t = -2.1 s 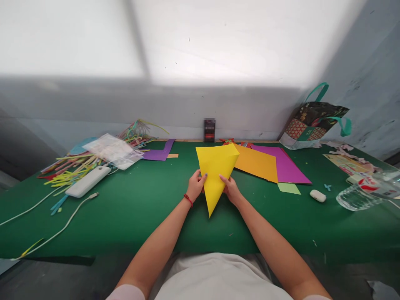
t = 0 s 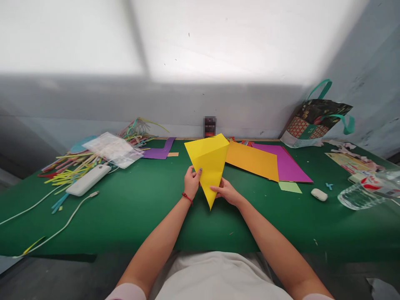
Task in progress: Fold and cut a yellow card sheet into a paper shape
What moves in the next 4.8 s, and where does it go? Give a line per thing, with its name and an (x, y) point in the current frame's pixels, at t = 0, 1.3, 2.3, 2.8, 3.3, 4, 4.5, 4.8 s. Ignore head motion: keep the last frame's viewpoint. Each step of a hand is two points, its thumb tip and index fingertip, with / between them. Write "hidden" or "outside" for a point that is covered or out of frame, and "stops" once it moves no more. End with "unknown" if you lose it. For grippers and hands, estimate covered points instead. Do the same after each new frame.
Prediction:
yellow card sheet: (209, 163) (220, 167) (230, 161) (230, 162) (229, 162) (227, 161) (226, 163) (219, 165)
left hand: (203, 168)/(200, 168) (209, 171)/(209, 171) (217, 178)/(220, 184) (215, 180)/(212, 188) (214, 179)/(212, 187) (213, 178)/(212, 185) (211, 174)/(213, 178) (208, 171)/(210, 173)
right hand: (211, 187)/(209, 178) (220, 174)/(220, 171) (227, 170)/(229, 167) (226, 171)/(229, 170) (226, 170)/(228, 168) (222, 173)/(224, 170) (220, 174)/(222, 170) (217, 178)/(218, 172)

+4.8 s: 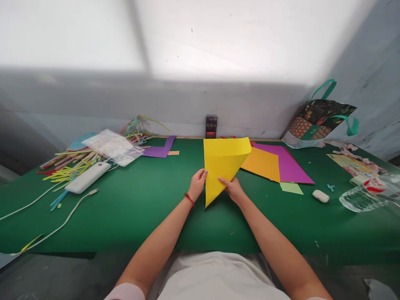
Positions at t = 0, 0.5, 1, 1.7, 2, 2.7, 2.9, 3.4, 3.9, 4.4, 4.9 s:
left hand: (209, 170)/(211, 173) (208, 171)/(211, 172) (208, 171)/(211, 173) (205, 169)/(203, 173) (209, 170)/(209, 172) (209, 171)/(209, 174) stops

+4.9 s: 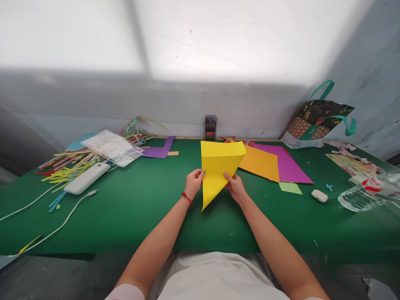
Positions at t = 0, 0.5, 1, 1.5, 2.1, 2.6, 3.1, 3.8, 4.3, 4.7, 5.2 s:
right hand: (223, 172)/(222, 170) (220, 174)/(216, 173) (225, 170)/(217, 174) (224, 170)/(218, 173) (226, 169)/(223, 169) (226, 170)/(224, 169) (229, 168)/(227, 166) (229, 168)/(227, 167) (230, 168)/(228, 167) (233, 166)/(230, 165) (233, 166)/(230, 165)

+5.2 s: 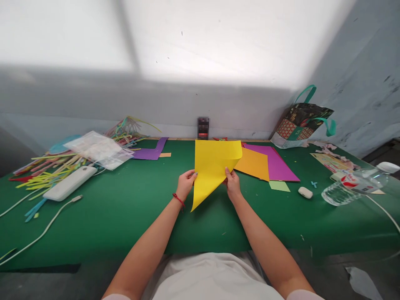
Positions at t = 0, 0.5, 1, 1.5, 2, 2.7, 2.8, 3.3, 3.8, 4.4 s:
right hand: (225, 167)/(223, 166) (229, 166)/(224, 165) (230, 165)/(226, 164) (233, 165)/(227, 165) (235, 165)/(229, 164) (238, 165)/(233, 164) (239, 165)/(234, 163) (240, 166)/(234, 164) (241, 166)/(236, 164) (238, 165)/(231, 165)

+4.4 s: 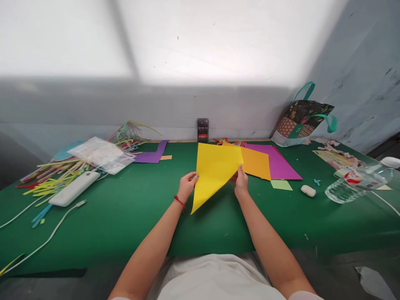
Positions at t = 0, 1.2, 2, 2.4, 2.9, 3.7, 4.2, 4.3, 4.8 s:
yellow card sheet: (213, 169) (207, 165) (205, 164) (205, 162) (204, 163) (202, 162) (202, 159) stops
left hand: (200, 175)/(200, 174) (195, 172)/(195, 170) (193, 171)/(193, 170) (193, 171)/(193, 170) (193, 171)/(193, 169) (192, 170)/(192, 169) (191, 170)/(190, 169) stops
right hand: (238, 165)/(232, 165) (205, 183)/(198, 194) (201, 191)/(194, 202) (200, 192)/(196, 204) (197, 199)/(195, 205) (196, 201)/(196, 208) (197, 200)/(200, 210) (196, 200)/(200, 209) (196, 203)/(198, 209)

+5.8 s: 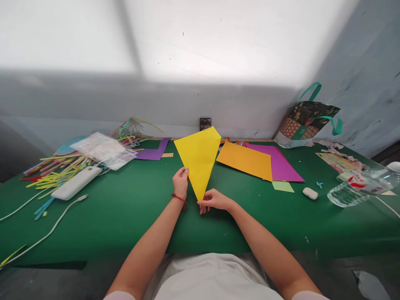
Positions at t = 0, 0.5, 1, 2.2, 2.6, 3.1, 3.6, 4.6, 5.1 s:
yellow card sheet: (199, 158) (214, 169) (212, 169) (214, 171) stops
left hand: (189, 168)/(189, 167) (204, 174)/(203, 173) (200, 171)/(203, 173) stops
right hand: (197, 202)/(199, 207) (214, 175)/(214, 174) (212, 178)/(212, 176) (225, 169)/(226, 174) (224, 169)/(224, 172) (225, 169)/(224, 172) (225, 169)/(226, 173) (231, 166)/(233, 177) (221, 172)/(221, 172)

